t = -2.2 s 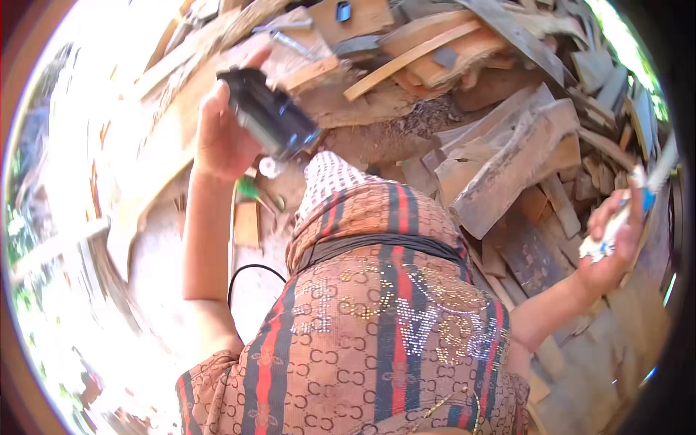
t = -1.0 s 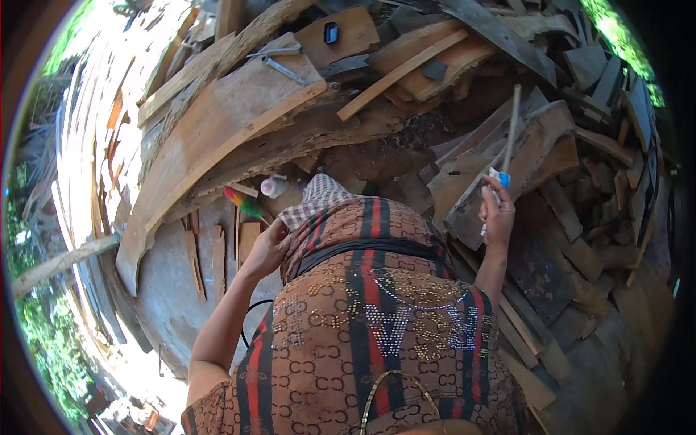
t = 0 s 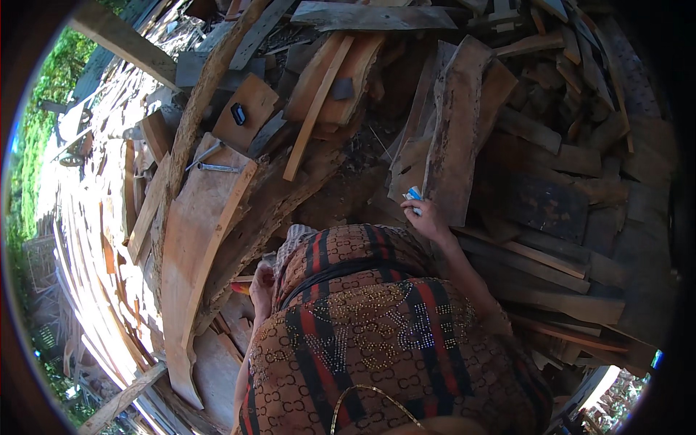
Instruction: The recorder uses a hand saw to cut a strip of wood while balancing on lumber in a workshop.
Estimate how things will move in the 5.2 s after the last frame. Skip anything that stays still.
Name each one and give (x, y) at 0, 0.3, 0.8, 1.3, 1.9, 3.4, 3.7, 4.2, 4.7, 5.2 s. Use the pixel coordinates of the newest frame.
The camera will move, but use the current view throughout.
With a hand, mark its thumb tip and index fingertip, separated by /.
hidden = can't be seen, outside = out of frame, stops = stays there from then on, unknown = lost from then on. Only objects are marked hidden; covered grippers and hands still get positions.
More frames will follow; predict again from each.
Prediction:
hand saw with blue and white handle: (407, 185) (414, 196) (425, 205) (418, 209) (422, 156) (377, 113) (364, 115) (355, 105) (315, 122) (315, 114)
left hand: (273, 272)/(272, 269) (278, 277)/(277, 270) (281, 265)/(281, 255) (285, 249)/(286, 234) (261, 219)/(263, 206) (387, 128)/(388, 135) (374, 126)/(376, 132) (360, 117)/(365, 123) (306, 115)/(312, 116) (296, 99)/(306, 98)
right hand: (407, 212)/(405, 205) (414, 218)/(412, 213) (425, 224)/(420, 222) (423, 224)/(432, 203) (425, 164)/(428, 164) (403, 153)/(403, 153) (390, 148)/(391, 148) (369, 146)/(378, 145) (335, 146)/(345, 149) (323, 141)/(318, 154)

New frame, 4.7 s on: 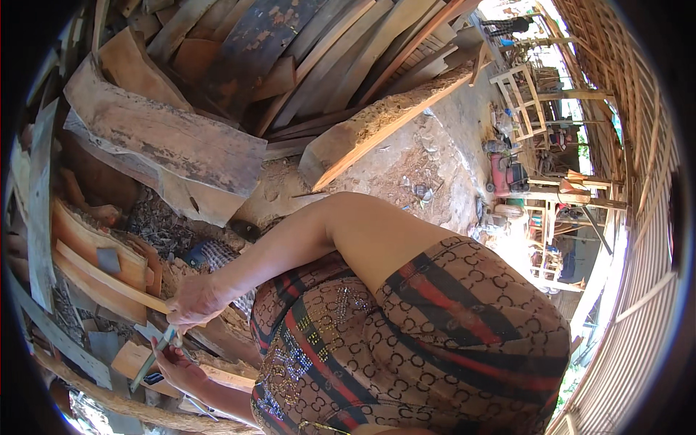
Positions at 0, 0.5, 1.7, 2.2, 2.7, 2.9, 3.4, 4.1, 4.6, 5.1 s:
hand saw with blue and white handle: (161, 346) (159, 360) (190, 337) (182, 287) (229, 196) (207, 209) (235, 215) (240, 223) (234, 208) (217, 221)
long wooden strip: (234, 381) (234, 381) (234, 381) (234, 381) (234, 381) (234, 381) (256, 402) (221, 378) (223, 359) (223, 344)
steel combination wrench: (210, 395) (210, 395) (210, 395) (210, 395) (210, 395) (210, 395) (210, 395) (210, 395) (210, 395) (194, 374)
left hand: (154, 350)/(152, 338) (148, 373)/(139, 354) (183, 326)/(185, 326) (233, 354)/(230, 352) (257, 323)/(256, 323) (235, 341)/(233, 343) (226, 338)/(210, 348) (186, 328)/(170, 335) (172, 312)/(160, 319) (197, 354)/(188, 354)
right hand: (183, 331)/(183, 316) (183, 349)/(196, 349) (197, 348)/(204, 348) (210, 288)/(217, 284) (251, 189)/(258, 188) (230, 202)/(235, 199) (258, 210)/(263, 207) (263, 220)/(267, 215) (258, 204)/(263, 200) (241, 217)/(246, 213)

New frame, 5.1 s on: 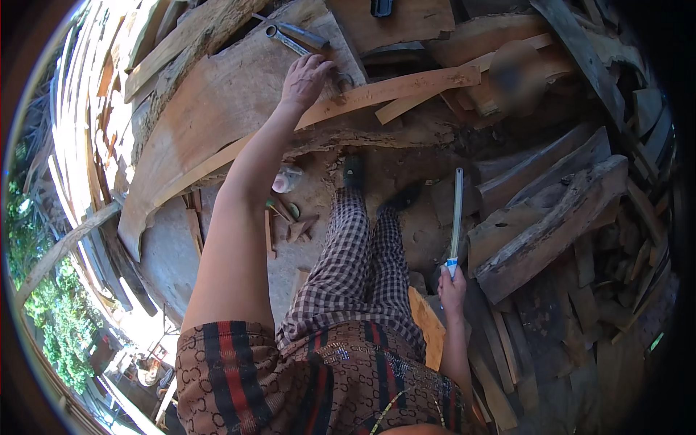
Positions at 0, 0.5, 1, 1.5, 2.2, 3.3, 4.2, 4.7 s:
hand saw with blue and white handle: (455, 239) (427, 228) (418, 215) (489, 58) (515, 42) (464, 209) (541, 217) (540, 228)
long wooden strip: (307, 116) (307, 116) (308, 112) (300, 113) (325, 85) (346, 67) (384, 55) (358, 62)
steel combination wrench: (304, 53) (277, 47) (259, 43) stops
tubular steel socket wrench: (296, 33) (281, 38) (266, 33) stops
left hand: (321, 74)/(330, 63) (296, 60)/(294, 47) (332, 112)/(327, 90) (279, 139)/(271, 118) (292, 109)/(287, 88) (425, 61)/(429, 53) (468, 46)/(457, 42) (472, 57)/(462, 53)
right hand: (443, 268)/(442, 275) (417, 257)/(417, 261) (411, 246)/(411, 254) (475, 86)/(486, 81) (503, 56)/(506, 61) (446, 230)/(446, 225) (531, 227)/(538, 227) (530, 242)/(538, 240)

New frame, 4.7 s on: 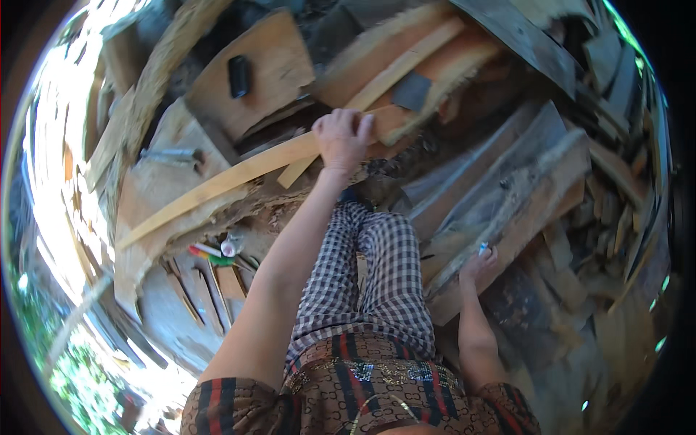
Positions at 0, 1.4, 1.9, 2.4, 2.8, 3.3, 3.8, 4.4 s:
hand saw with blue and white handle: (486, 241) (505, 144) (518, 151) (510, 149) (473, 156) (504, 116) (466, 26) (461, 16)
long wooden strip: (266, 161) (253, 139) (269, 136) (266, 146) (244, 162) (244, 162) (258, 148) (260, 159)
left hand: (368, 124)/(358, 121) (359, 53)/(344, 67) (419, 44)/(399, 55) (406, 104)/(385, 94) (384, 218)/(372, 212) (388, 204)/(378, 195) (316, 153)/(299, 142) (317, 140)/(306, 117)
right hand: (478, 257)/(485, 254) (509, 172)/(507, 174) (516, 177)/(512, 179) (510, 180)/(508, 184) (487, 185)/(486, 180) (501, 143)/(499, 148) (458, 55)/(463, 68) (458, 47)/(471, 57)

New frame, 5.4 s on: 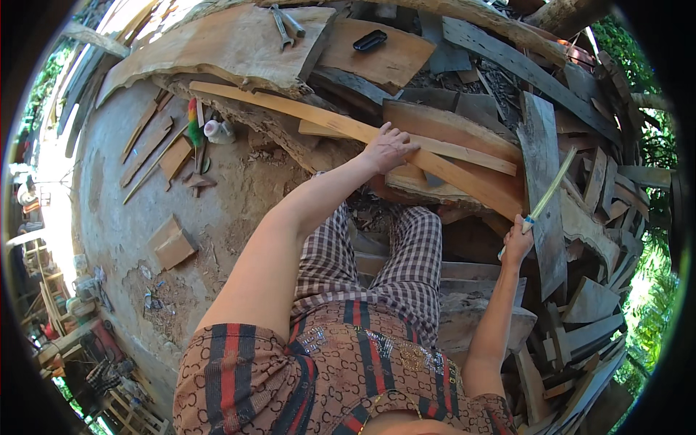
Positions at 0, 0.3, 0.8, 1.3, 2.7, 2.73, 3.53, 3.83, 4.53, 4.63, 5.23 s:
hand saw with blue and white handle: (541, 204) (545, 153) (459, 63) (442, 59) (439, 58) (439, 57) (441, 81) (454, 144) (454, 165) (448, 164) (431, 127)
long wooden strip: (364, 133) (369, 100) (329, 76) (328, 83) (313, 83) (312, 83) (312, 86) (309, 87) (298, 91) (296, 93) (299, 98)
left hand: (404, 163)/(419, 148) (408, 121)/(421, 105) (379, 84)/(387, 64) (409, 66)/(409, 53) (406, 63)/(406, 53) (407, 62)/(406, 53) (400, 58)/(393, 46) (396, 59)/(395, 49) (392, 63)/(391, 51) stops
right hand: (520, 216)/(518, 227) (525, 159)/(524, 169) (448, 81)/(451, 92) (430, 75)/(433, 84) (420, 71)/(420, 81) (420, 71)/(419, 81) (428, 98)/(427, 102) (439, 157)/(436, 157) (438, 179)/(436, 178) (436, 179)/(434, 179) (424, 150)/(421, 152)

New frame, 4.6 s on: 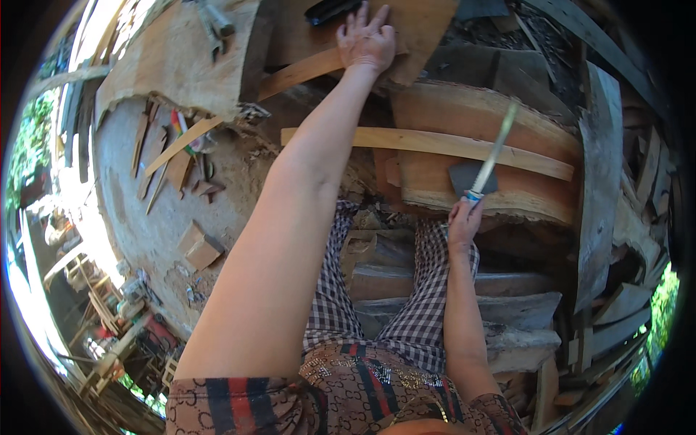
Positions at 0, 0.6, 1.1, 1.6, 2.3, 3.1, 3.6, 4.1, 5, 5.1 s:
hand saw with blue and white handle: (484, 174) (460, 127) (495, 195) (516, 228) (471, 310) (439, 381) (539, 400) (569, 388) (543, 407) (539, 403)
long wooden strip: (278, 80) (281, 86) (274, 89) (242, 128) (206, 327) (252, 278) (318, 328) (356, 355) (487, 346) (492, 338)
left hand: (387, 28)/(384, 8) (392, 32)/(387, 10) (385, 33)/(382, 37) (380, 63)/(377, 67) (278, 331)/(287, 317) (264, 245)/(252, 217) (274, 279)/(281, 257) (350, 355)/(381, 348) (476, 353)/(511, 349) (486, 346)/(519, 343)
right hand: (466, 197)/(464, 194) (449, 166)/(445, 167) (477, 230)/(473, 224) (492, 269)/(487, 260) (436, 335)/(431, 319) (400, 372)/(400, 368) (490, 394)/(482, 387) (538, 386)/(533, 381) (528, 400)/(520, 398) (525, 396)/(519, 392)

